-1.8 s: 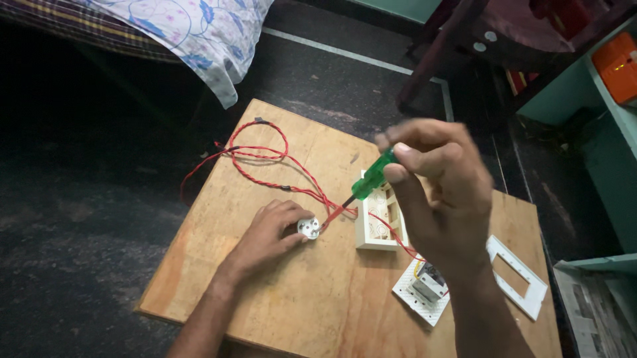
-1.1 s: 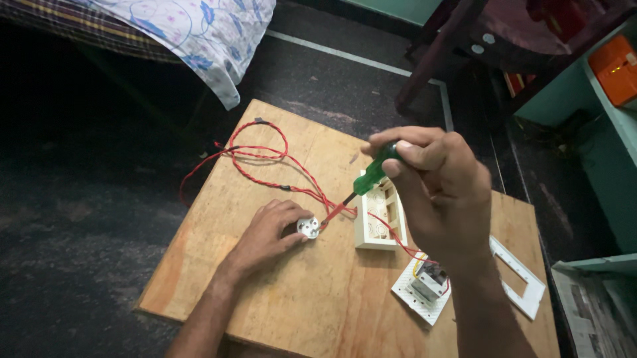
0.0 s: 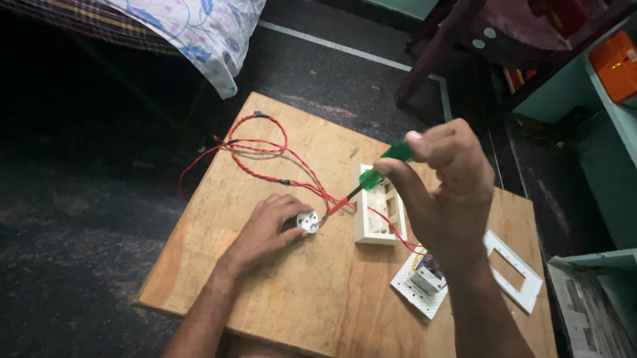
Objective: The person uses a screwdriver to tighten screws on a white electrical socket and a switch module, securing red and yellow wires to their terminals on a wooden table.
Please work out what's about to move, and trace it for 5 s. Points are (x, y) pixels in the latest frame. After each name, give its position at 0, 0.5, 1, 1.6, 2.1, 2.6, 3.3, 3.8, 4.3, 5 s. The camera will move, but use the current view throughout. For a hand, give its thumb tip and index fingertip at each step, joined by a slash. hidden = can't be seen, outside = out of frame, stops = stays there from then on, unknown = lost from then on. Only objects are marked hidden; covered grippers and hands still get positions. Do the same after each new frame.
right hand: (376, 159)/(410, 153) (381, 163)/(397, 150) (376, 150)/(398, 140) (377, 148)/(408, 152) (383, 151)/(405, 156) (385, 158)/(410, 149) (386, 159)/(418, 148) (378, 165)/(410, 143) (380, 159)/(412, 150) (377, 164)/(412, 150)

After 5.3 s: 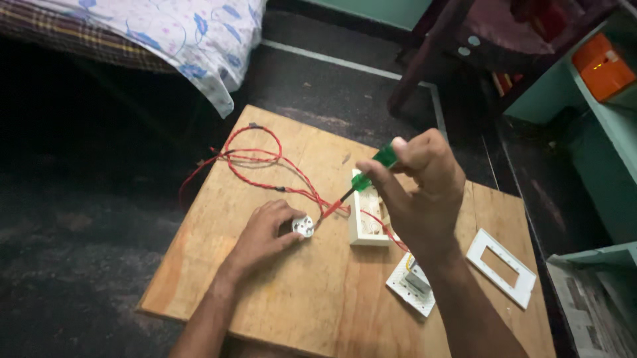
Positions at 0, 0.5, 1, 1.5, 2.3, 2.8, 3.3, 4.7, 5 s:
green-handled screwdriver: (359, 183) (352, 181) (356, 180) (358, 182) (359, 185) (361, 186) (353, 186) (336, 178) (337, 175)
right hand: (368, 164)/(396, 150) (371, 174)/(391, 160) (360, 161)/(390, 145) (375, 169)/(398, 150) (367, 167)/(399, 149) (379, 178)/(416, 157) (368, 178)/(399, 158) (342, 168)/(367, 158) (347, 163)/(370, 144)

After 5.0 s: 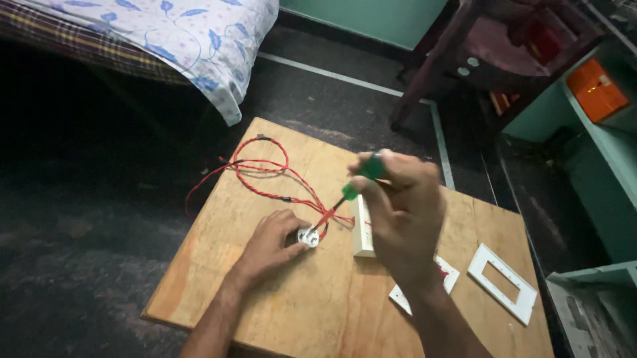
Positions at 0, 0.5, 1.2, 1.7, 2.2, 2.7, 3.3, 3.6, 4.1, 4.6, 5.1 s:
green-handled screwdriver: (349, 192) (364, 196) (366, 194) (361, 192) (357, 190) (363, 188) (360, 187) (359, 187) (357, 187) (366, 184) (469, 251)
right hand: (358, 181)/(382, 164) (380, 185)/(407, 170) (380, 182)/(406, 169) (376, 182)/(401, 163) (380, 181)/(398, 168) (376, 163)/(401, 153) (371, 169)/(396, 157) (372, 173)/(395, 157) (368, 174)/(395, 156) (376, 164)/(399, 149) (499, 245)/(548, 232)

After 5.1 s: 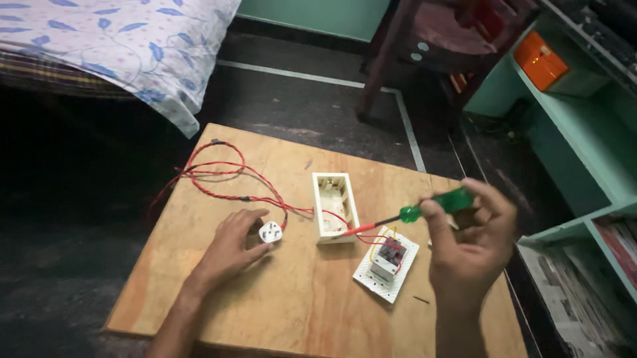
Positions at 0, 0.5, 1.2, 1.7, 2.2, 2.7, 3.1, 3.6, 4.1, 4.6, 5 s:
green-handled screwdriver: (406, 215) (492, 233) (539, 260) (529, 219) (500, 222) (468, 247) stops
white socket and switch module: (386, 263) (386, 263) (386, 263) (386, 263) (386, 263) (394, 269) (425, 265) (403, 192) (378, 183) (381, 181) (379, 194)
left hand: (269, 248)/(267, 214) (306, 213)/(304, 198) (351, 206)/(347, 204) (341, 225)/(341, 218) (337, 224)/(338, 208) (344, 209)/(347, 193) (328, 207)/(333, 196) (328, 213)/(332, 200) (369, 223)/(336, 161) (378, 218)/(370, 162) (379, 219)/(368, 159)
right hand: (427, 204)/(465, 185) (437, 289)/(462, 269) (527, 325)/(526, 307) (479, 276)/(485, 259) (464, 278)/(469, 267) (411, 270)/(429, 253) (444, 269)/(445, 259) (410, 195)/(416, 185) (384, 188)/(388, 174) (386, 193)/(389, 179) (407, 185)/(416, 166)

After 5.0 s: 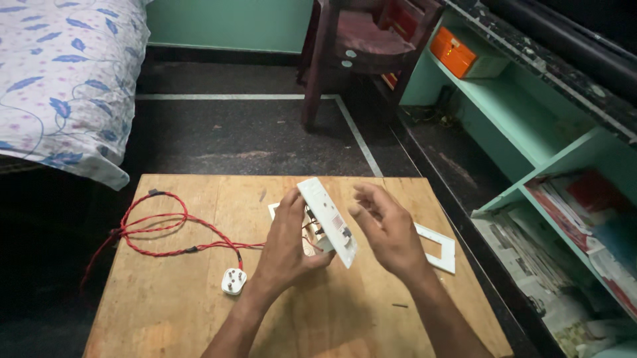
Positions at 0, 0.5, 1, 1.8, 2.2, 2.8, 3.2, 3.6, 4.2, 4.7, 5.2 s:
green-handled screwdriver: (410, 271) (410, 271) (410, 271) (410, 271) (410, 271) (410, 271) (397, 249) (402, 244) (382, 246) (329, 261) (329, 259)
white socket and switch module: (326, 221) (335, 218) (325, 209) (328, 206) (349, 226) (337, 305) (328, 307) stops
left hand: (331, 247)/(306, 190) (329, 255)/(315, 191) (327, 230)/(307, 214) (342, 260)/(342, 226) (310, 269)/(311, 269) (330, 342)/(310, 292) (316, 352)/(293, 292) (278, 305)/(276, 283) (332, 284)/(336, 260) (316, 297)/(325, 274) (308, 298)/(313, 282)
right hand: (349, 210)/(355, 187) (323, 251)/(344, 193) (323, 246)/(354, 188) (333, 235)/(352, 192) (362, 229)/(341, 216) (352, 330)/(339, 321) (413, 282)/(416, 268) (426, 272)/(429, 258) (403, 238)/(416, 224) (345, 243)/(353, 218) (330, 254)/(342, 226)

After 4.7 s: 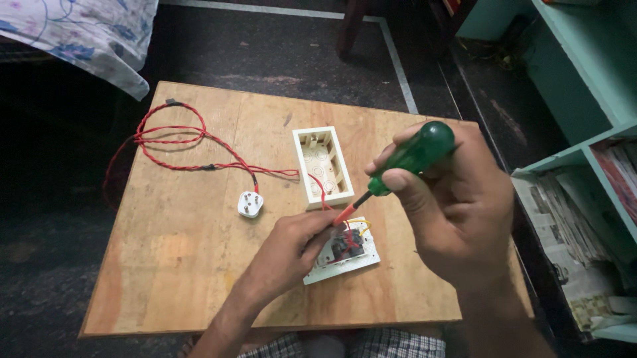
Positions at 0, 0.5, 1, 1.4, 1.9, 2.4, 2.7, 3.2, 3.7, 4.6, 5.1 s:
green-handled screwdriver: (382, 183) (385, 178) (356, 166) (340, 180) (335, 164) (368, 184) (366, 184) (367, 185) (360, 175) (359, 132) (356, 131)
white socket and switch module: (342, 249) (343, 246) (331, 253) (328, 251) (336, 249) (337, 252) (337, 250) (335, 251) (331, 240) (332, 212) (333, 215)
left hand: (334, 233)/(347, 211) (324, 233)/(332, 217) (323, 236)/(325, 220) (328, 264)/(312, 227) (326, 271)/(315, 234) (325, 271)/(317, 235) (324, 272)/(317, 235) (326, 271)/(318, 234) (322, 257)/(317, 220) (318, 231)/(314, 192) (319, 230)/(314, 193)
right hand: (388, 174)/(403, 143) (365, 185)/(385, 153) (322, 201)/(329, 186) (318, 211)/(328, 197) (327, 203)/(329, 195) (339, 216)/(338, 198) (356, 221)/(348, 193) (344, 215)/(344, 190) (345, 207)/(336, 184) (337, 166)/(333, 148) (339, 165)/(332, 145)

